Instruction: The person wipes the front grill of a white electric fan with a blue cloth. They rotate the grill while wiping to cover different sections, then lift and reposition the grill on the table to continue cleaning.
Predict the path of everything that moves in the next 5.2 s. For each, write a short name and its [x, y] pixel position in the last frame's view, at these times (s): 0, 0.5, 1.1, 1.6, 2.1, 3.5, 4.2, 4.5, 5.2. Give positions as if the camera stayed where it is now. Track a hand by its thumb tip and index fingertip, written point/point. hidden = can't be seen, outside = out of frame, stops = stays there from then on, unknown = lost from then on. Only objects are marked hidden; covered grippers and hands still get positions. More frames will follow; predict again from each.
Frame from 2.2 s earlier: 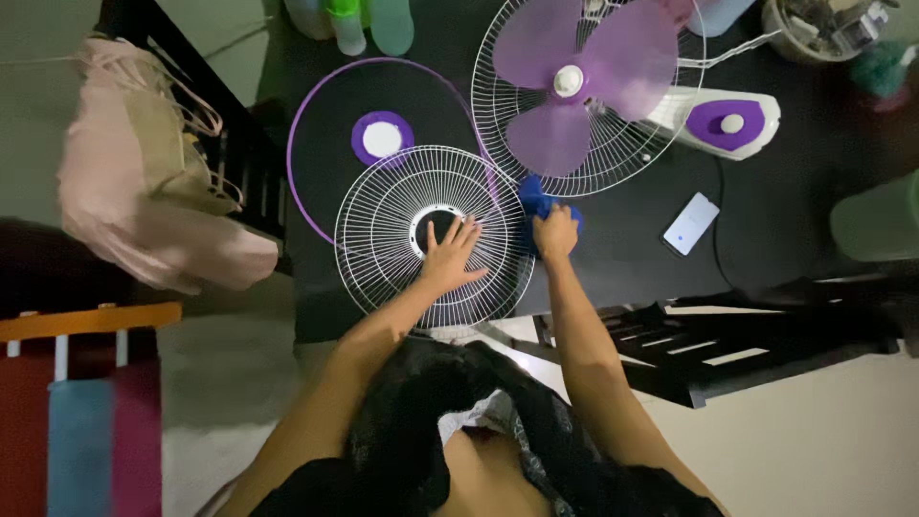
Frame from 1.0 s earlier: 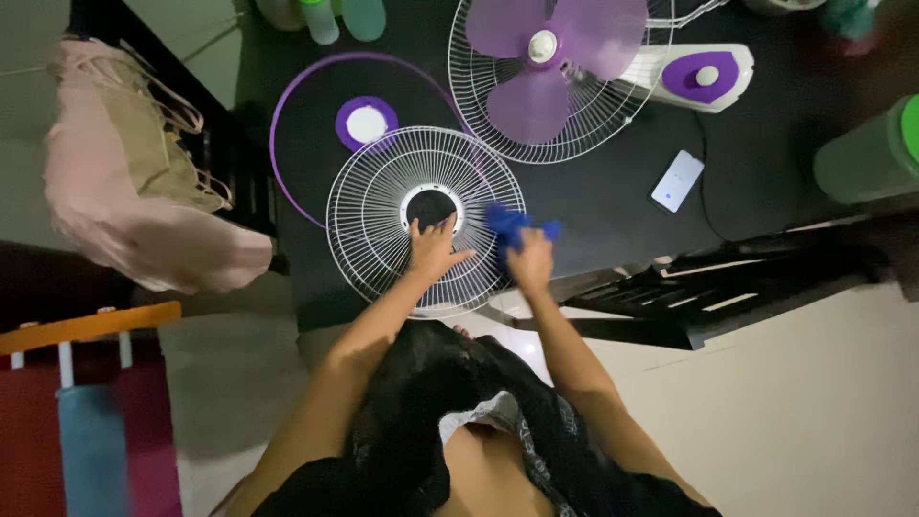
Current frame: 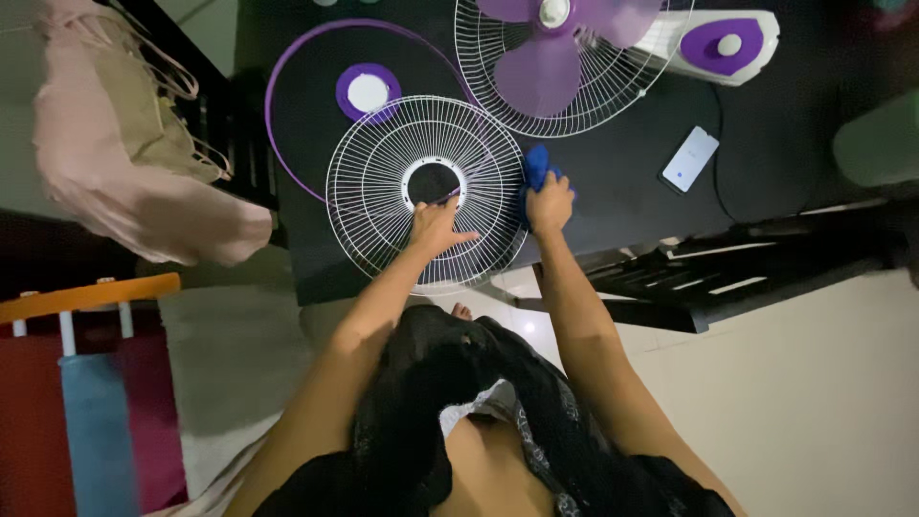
white wire front fan grill: [428, 191] [432, 197] [432, 190] [429, 190] [424, 192] [424, 183] [443, 184] [447, 179] [450, 174]
blue cloth: [538, 172] [512, 155] [490, 143] [511, 158] [507, 178] [542, 236] [523, 223] [476, 231] [441, 199]
left hand: [482, 238]/[457, 195] [484, 241]/[459, 197] [484, 237]/[458, 194] [482, 236]/[456, 192] [479, 236]/[451, 194] [469, 234]/[451, 179] [450, 248]/[434, 186] [442, 257]/[432, 193] [392, 189]/[376, 165]
right hand: [528, 189]/[544, 175] [504, 181]/[507, 156] [490, 175]/[489, 149] [508, 183]/[514, 157] [504, 198]/[513, 174] [520, 249]/[535, 232] [506, 243]/[524, 221] [463, 257]/[464, 234] [420, 218]/[427, 190]

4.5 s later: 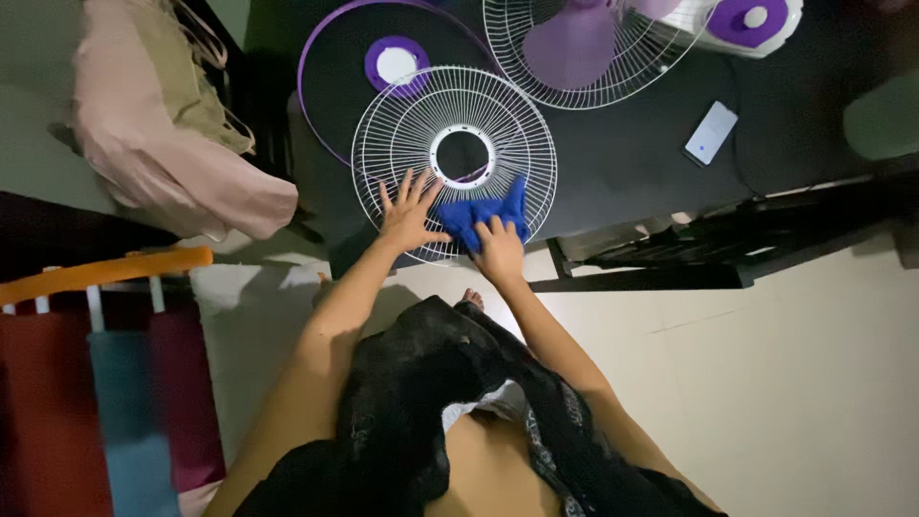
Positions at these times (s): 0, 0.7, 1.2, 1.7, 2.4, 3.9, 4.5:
white wire front fan grill: [455, 162] [459, 158] [463, 161] [463, 161] [429, 163] [425, 163] [420, 164]
blue cloth: [484, 217] [450, 183] [441, 198] [406, 170] [353, 185] [389, 131] [390, 51]
left hand: [449, 243]/[439, 177] [399, 173]/[383, 147] [438, 194]/[434, 168] [425, 188]/[413, 150] [371, 187]/[344, 165] [382, 135]/[365, 126] [375, 79]/[375, 68]
right hand: [470, 243]/[472, 219] [427, 203]/[435, 174] outside [490, 405]/[470, 397] [435, 182]/[438, 162] stops

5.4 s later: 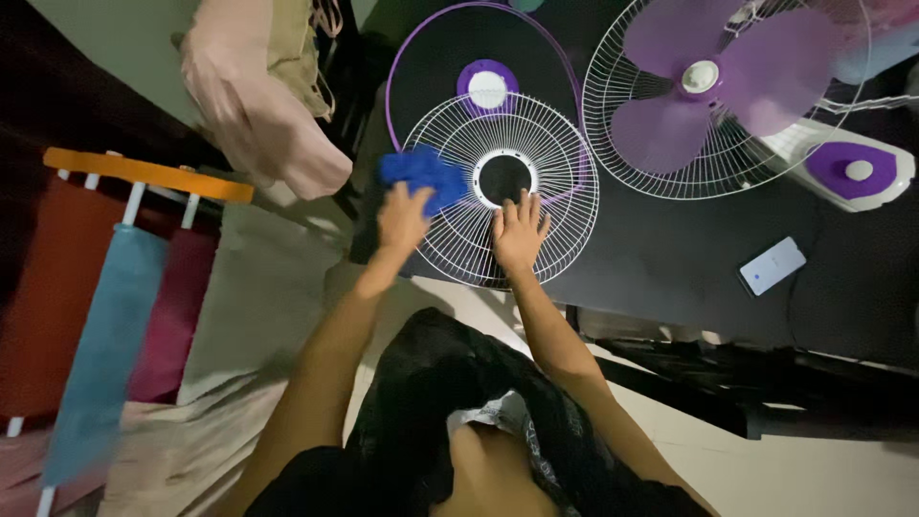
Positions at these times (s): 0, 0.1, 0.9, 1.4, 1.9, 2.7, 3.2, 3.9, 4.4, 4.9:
blue cloth: [424, 175] [401, 168] [453, 212] [457, 189] [446, 151] [475, 103] [502, 88] [514, 67] [480, 78] [462, 114]
left hand: [430, 213]/[434, 183] [409, 196]/[404, 171] [449, 254]/[459, 223] [450, 228]/[462, 200] [447, 196]/[452, 164] [471, 145]/[479, 120] [483, 129]/[502, 114] [514, 95]/[515, 75] [473, 107]/[482, 86] [455, 158]/[470, 134]

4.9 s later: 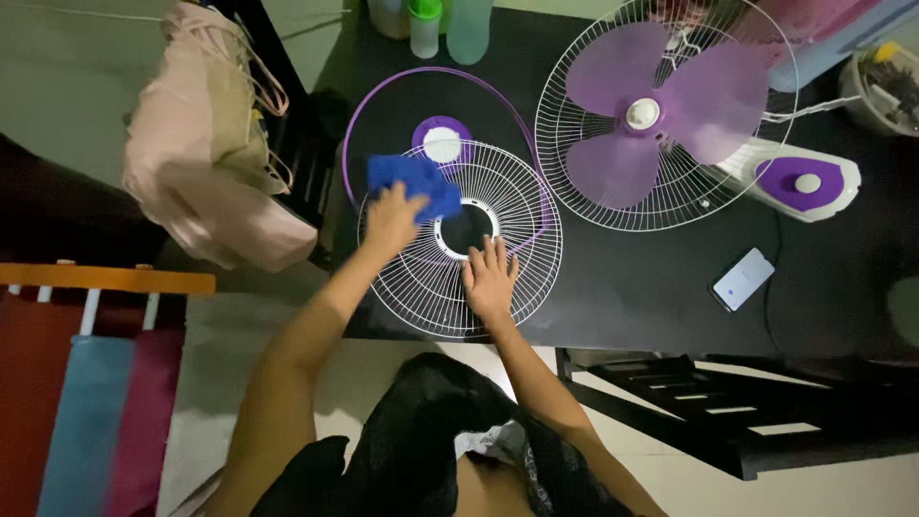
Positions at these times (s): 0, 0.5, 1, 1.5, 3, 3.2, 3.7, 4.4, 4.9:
white wire front fan grill: [461, 237] [463, 235] [465, 233] [465, 233] [459, 228] [462, 228] [455, 215] stops
blue cloth: [414, 185] [416, 215] [414, 250] [418, 288] [461, 299] [475, 254] [484, 263] [510, 298] [535, 288]
left hand: [412, 226]/[423, 202] [414, 258]/[426, 232] [413, 293]/[424, 263] [409, 334]/[424, 304] [440, 275]/[423, 240] [442, 279]/[425, 241] [449, 267]/[431, 232] [476, 273]/[456, 229] [494, 279]/[475, 231]
right hand: [464, 263]/[472, 248] [463, 259]/[471, 244] [465, 256]/[473, 243] [466, 252]/[472, 240] [455, 331]/[453, 312] [466, 284]/[465, 246] [495, 283]/[488, 252] [511, 293]/[512, 274] [544, 281]/[547, 264]

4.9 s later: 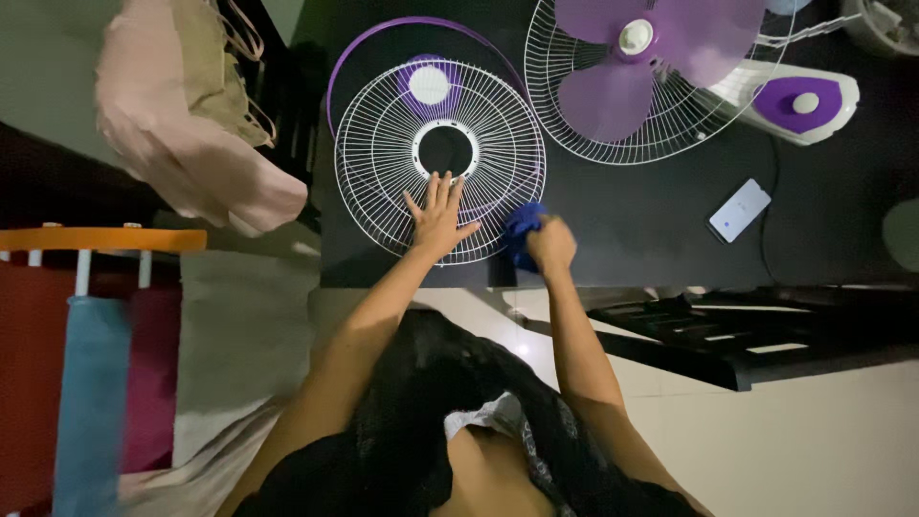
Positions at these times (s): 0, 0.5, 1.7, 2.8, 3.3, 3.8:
white wire front fan grill: [441, 159] [445, 161] [450, 169] [436, 108] [434, 97] [441, 89]
blue cloth: [524, 233] [545, 212] [536, 196] [596, 151] [588, 151] [593, 142]
left hand: [481, 225]/[460, 175] [484, 228]/[462, 177] [514, 162]/[506, 176] [523, 174]/[503, 174] [527, 169]/[505, 164] [530, 168]/[507, 161]
right hand: [532, 225]/[536, 207] [551, 202]/[562, 187] [536, 208]/[540, 175] [606, 161]/[618, 123] [602, 162]/[614, 125] [598, 158]/[603, 124]

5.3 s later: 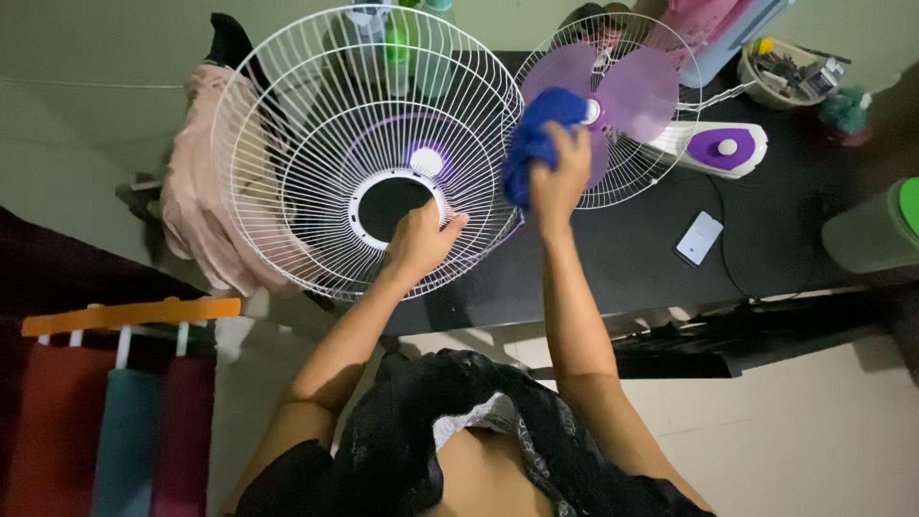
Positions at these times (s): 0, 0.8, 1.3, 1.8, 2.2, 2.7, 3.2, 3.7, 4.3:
white wire front fan grill: [375, 164] [372, 168] [363, 143] [371, 132] [376, 130] [376, 117] [365, 118] [388, 125] [407, 143]
blue cloth: [540, 141] [536, 150] [543, 149] [486, 192] [489, 195] [507, 189] [559, 151] [574, 148] [555, 206]
left hand: [464, 216]/[448, 213] [456, 205]/[448, 207] [448, 181]/[444, 178] [448, 154]/[441, 172] [432, 140]/[428, 162] [425, 133]/[421, 146] [451, 156]/[443, 163] [435, 139]/[431, 154] [416, 126]/[422, 136]
right hand: [532, 152]/[540, 121] [519, 181]/[526, 145] [528, 182]/[537, 148] [494, 222]/[491, 192] [488, 229]/[486, 198] [497, 225]/[502, 196] [555, 185]/[564, 150] [563, 192]/[584, 158] [545, 230]/[561, 198]

